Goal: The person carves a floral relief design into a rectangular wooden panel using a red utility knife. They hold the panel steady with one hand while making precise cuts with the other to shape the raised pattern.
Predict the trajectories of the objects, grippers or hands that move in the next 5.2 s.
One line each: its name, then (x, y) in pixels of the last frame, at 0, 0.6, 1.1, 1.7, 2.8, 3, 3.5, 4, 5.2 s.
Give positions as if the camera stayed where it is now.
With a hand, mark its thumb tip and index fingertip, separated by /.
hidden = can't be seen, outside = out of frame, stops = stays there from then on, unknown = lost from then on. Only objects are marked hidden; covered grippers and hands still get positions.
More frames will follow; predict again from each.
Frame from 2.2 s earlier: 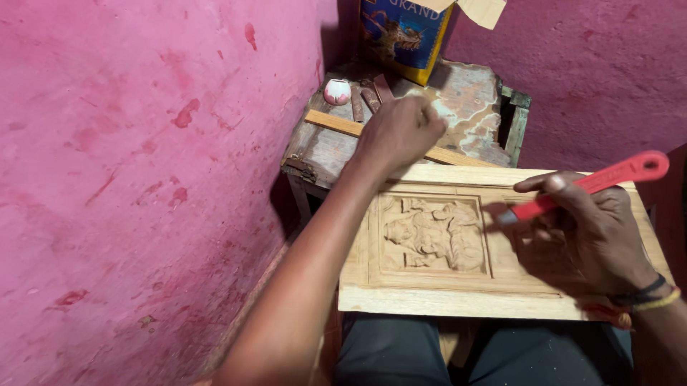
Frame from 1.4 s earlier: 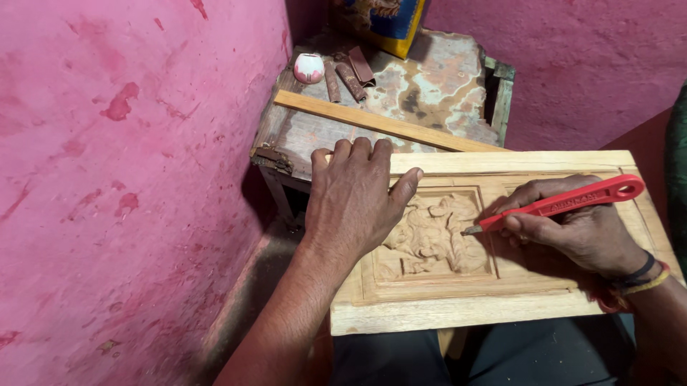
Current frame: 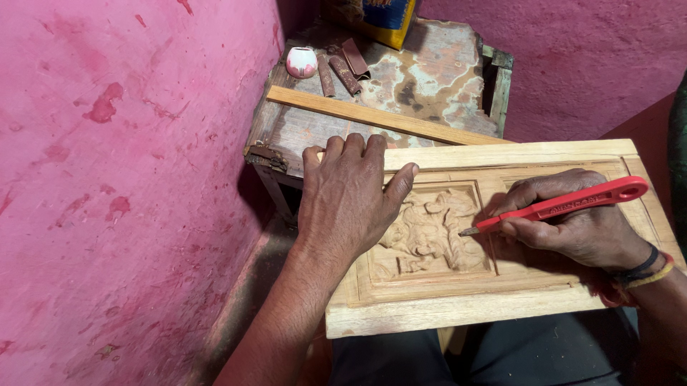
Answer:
right hand: (506, 227)/(506, 225) (506, 223)/(503, 219) (507, 225)/(504, 221) (506, 222)/(502, 218) (504, 224)/(499, 217) (506, 222)/(500, 215) (505, 231)/(504, 223) (506, 227)/(507, 222) (503, 218)/(494, 204)

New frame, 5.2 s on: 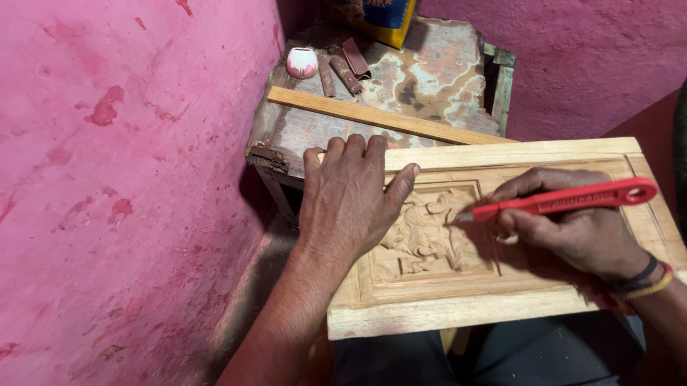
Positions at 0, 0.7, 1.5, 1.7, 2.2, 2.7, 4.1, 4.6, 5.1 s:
red utility knife: (556, 203) (533, 223) (535, 231) (537, 231) (536, 230) (540, 231) stops
left hand: (414, 171)/(374, 140) (415, 171)/(375, 140) (417, 170)/(378, 145) (417, 170)/(378, 146) (418, 171)/(381, 147) stops
right hand: (505, 216)/(496, 202) (492, 233)/(478, 220) (489, 246)/(479, 232) (490, 245)/(482, 232) (493, 247)/(481, 232) (496, 246)/(485, 232) (496, 249)/(483, 230) (499, 250)/(483, 232) (496, 242)/(485, 232)

